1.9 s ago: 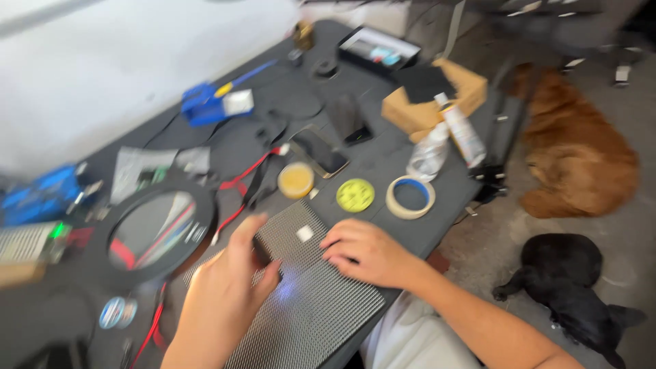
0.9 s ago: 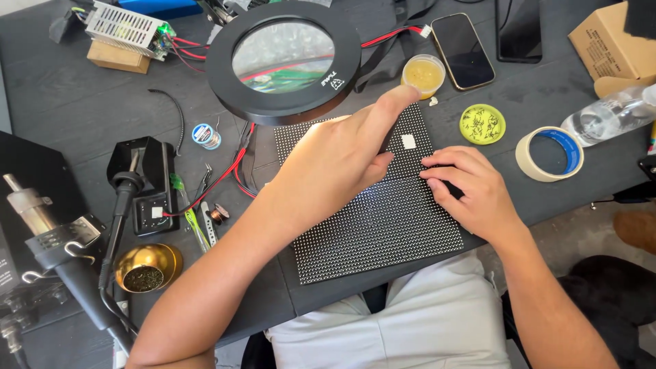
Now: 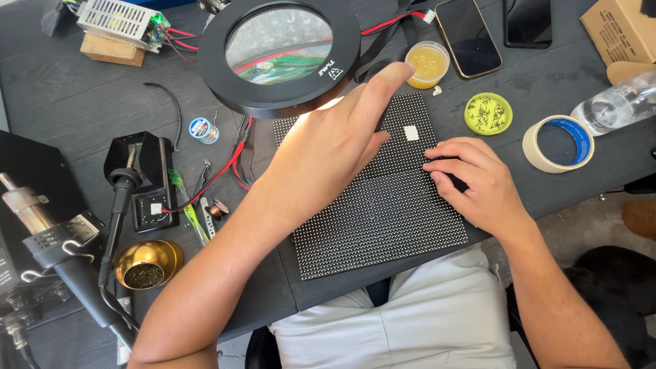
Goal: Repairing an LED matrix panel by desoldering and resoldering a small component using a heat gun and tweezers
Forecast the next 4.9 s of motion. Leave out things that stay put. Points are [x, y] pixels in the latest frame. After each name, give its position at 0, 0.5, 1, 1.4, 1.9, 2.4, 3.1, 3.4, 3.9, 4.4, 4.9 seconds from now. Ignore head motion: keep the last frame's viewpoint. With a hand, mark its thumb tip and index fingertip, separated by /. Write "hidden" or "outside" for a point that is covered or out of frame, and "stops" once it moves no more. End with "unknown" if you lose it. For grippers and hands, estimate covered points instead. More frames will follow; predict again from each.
left hand: [377, 141]/[404, 72] [376, 137]/[401, 72] [377, 137]/[403, 69] [374, 141]/[403, 68] [387, 144]/[393, 78] [379, 143]/[384, 71] [382, 143]/[390, 70] [383, 143]/[394, 75] [391, 145]/[406, 71] [381, 141]/[404, 63] [379, 139]/[406, 66]
right hand: [434, 171]/[424, 166] [435, 171]/[426, 166] [435, 170]/[426, 166] [434, 171]/[428, 170] [453, 178]/[445, 174] [456, 179]/[449, 173] [459, 178]/[452, 174] [459, 180]/[452, 174] [455, 174]/[446, 172] [437, 171]/[430, 168] [435, 172]/[428, 167]

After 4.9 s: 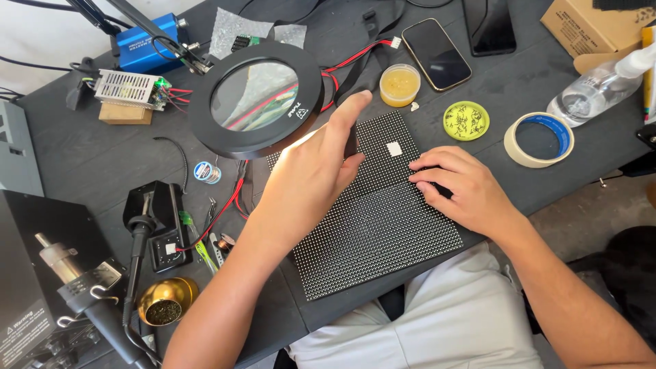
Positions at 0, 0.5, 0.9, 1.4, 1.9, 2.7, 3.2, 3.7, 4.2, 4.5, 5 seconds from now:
dark electric screwdriver with light: [351, 141] [351, 142] [355, 140] [361, 139] [361, 139] [369, 137] [369, 134] [367, 135] [369, 135] [370, 136] [375, 139]
left hand: [354, 162]/[362, 96] [356, 163]/[363, 97] [365, 159]/[364, 95] [371, 160]/[370, 98] [371, 160]/[370, 96] [381, 159]/[375, 102] [379, 159]/[374, 107] [376, 158]/[372, 102] [378, 158]/[375, 100] [380, 158]/[377, 99] [382, 161]/[385, 105]
right hand: [418, 183]/[411, 179] [418, 181]/[411, 180] [418, 183]/[412, 179] [419, 182]/[413, 179] [419, 182]/[412, 179] [434, 188]/[429, 186] stops

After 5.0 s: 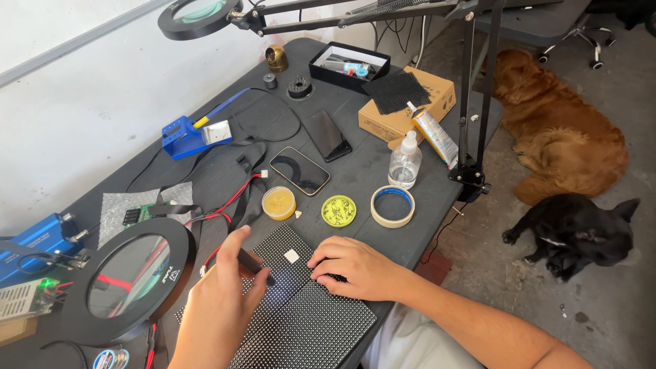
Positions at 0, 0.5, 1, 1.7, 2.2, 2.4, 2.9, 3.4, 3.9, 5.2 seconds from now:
left hand: [264, 277]/[246, 233] [264, 277]/[247, 233] [264, 276]/[245, 233] [264, 277]/[245, 232] [273, 275]/[250, 231] [273, 274]/[249, 230] [273, 275]/[251, 230] [274, 274]/[252, 228] [274, 274]/[252, 226] [260, 270]/[236, 221]

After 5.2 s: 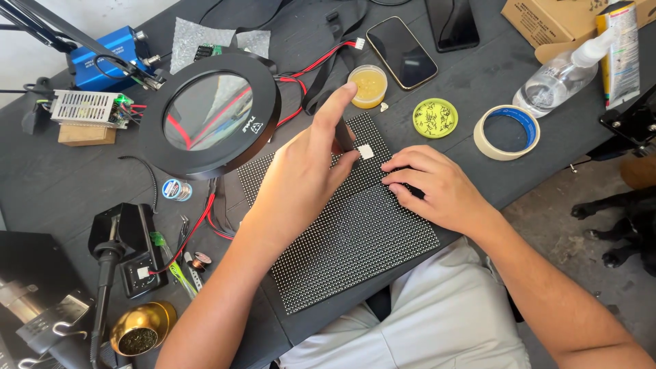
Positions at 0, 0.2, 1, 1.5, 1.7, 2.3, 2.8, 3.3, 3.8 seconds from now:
dark electric screwdriver with light: [343, 136] [344, 136] [358, 144] stops
left hand: [353, 158]/[349, 88] [354, 159]/[349, 88] [365, 164]/[367, 98] [364, 166]/[361, 100] [366, 165]/[363, 101] [366, 165]/[363, 100] [368, 166]/[368, 101] stops

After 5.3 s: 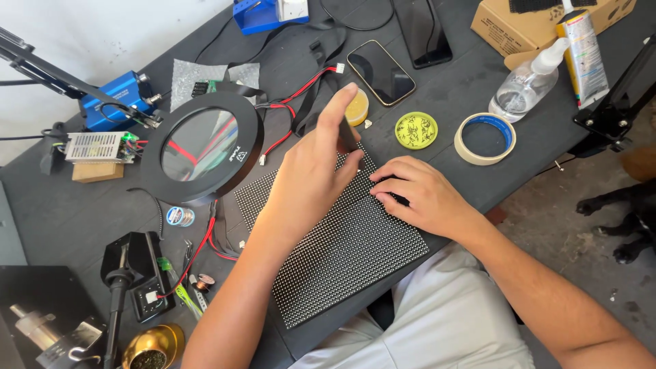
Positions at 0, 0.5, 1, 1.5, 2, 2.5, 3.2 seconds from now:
dark electric screwdriver with light: [346, 136] [342, 140] [345, 140] [353, 145] stops
left hand: [355, 159]/[351, 93] [350, 161]/[348, 95] [351, 161]/[352, 97] [361, 163]/[358, 97] [365, 167]/[363, 103] [366, 167]/[358, 104] [365, 168]/[357, 104]
right hand: [378, 193]/[376, 193] [376, 191]/[373, 191] [377, 191]/[375, 191] [383, 193]/[378, 193] [384, 212]/[377, 191] stops

